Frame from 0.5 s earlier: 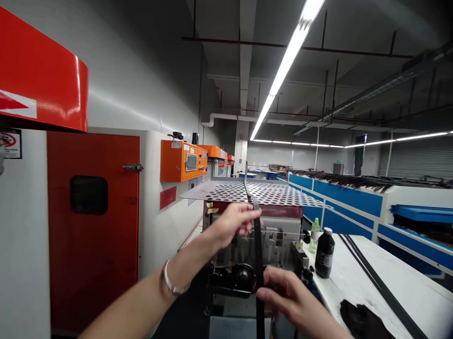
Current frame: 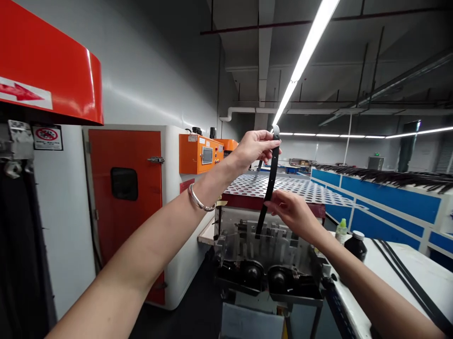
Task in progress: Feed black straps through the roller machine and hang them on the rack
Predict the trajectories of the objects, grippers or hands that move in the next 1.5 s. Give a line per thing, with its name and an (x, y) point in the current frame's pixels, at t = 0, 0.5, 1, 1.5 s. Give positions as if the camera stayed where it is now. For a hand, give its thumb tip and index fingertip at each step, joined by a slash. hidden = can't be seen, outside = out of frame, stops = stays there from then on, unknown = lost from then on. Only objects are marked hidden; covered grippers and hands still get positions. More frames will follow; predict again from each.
black strap: (272, 179) (265, 196) (270, 201) (271, 212)
left hand: (283, 143)/(279, 146) (273, 174)/(271, 175) (276, 184)/(271, 186) (266, 217)/(265, 212)
right hand: (267, 202)/(274, 208) (262, 212)/(266, 219) (271, 221)/(275, 226) (279, 312)/(286, 331)

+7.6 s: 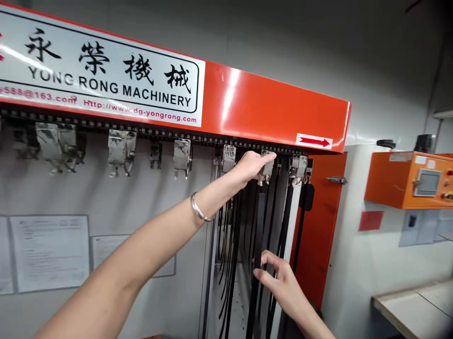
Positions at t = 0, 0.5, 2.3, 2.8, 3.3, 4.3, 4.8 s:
black strap: (258, 259) (250, 241) (252, 263) hidden hidden hidden hidden
right hand: (258, 271)/(265, 275) (257, 245)/(262, 247) unknown

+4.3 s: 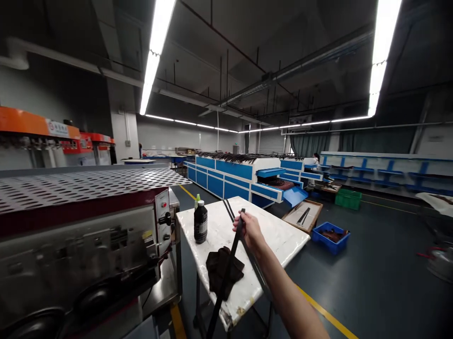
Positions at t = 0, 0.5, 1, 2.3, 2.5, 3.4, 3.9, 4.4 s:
black strap: (226, 275) (141, 304) outside outside outside (10, 260) (83, 251) (61, 298)

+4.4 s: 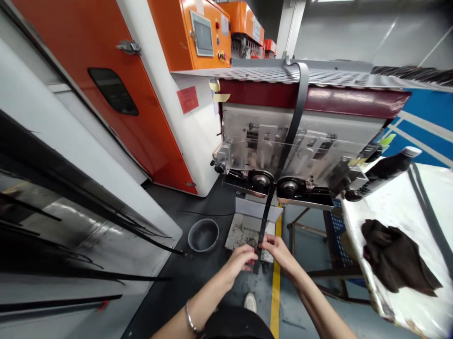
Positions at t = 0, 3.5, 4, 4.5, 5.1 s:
black strap: (284, 160) (260, 225) outside hidden hidden
right hand: (261, 244)/(264, 248) (256, 230)/(260, 234) outside/(100, 300) unknown

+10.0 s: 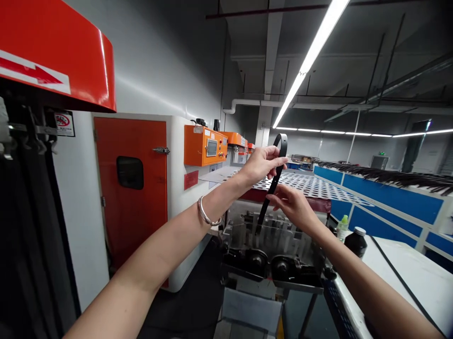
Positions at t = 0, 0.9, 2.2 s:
black strap: (275, 182) (277, 197) (276, 236)
left hand: (289, 160)/(286, 164) (284, 189)/(277, 196) outside
right hand: (268, 197)/(270, 199) (276, 215)/(282, 221) outside

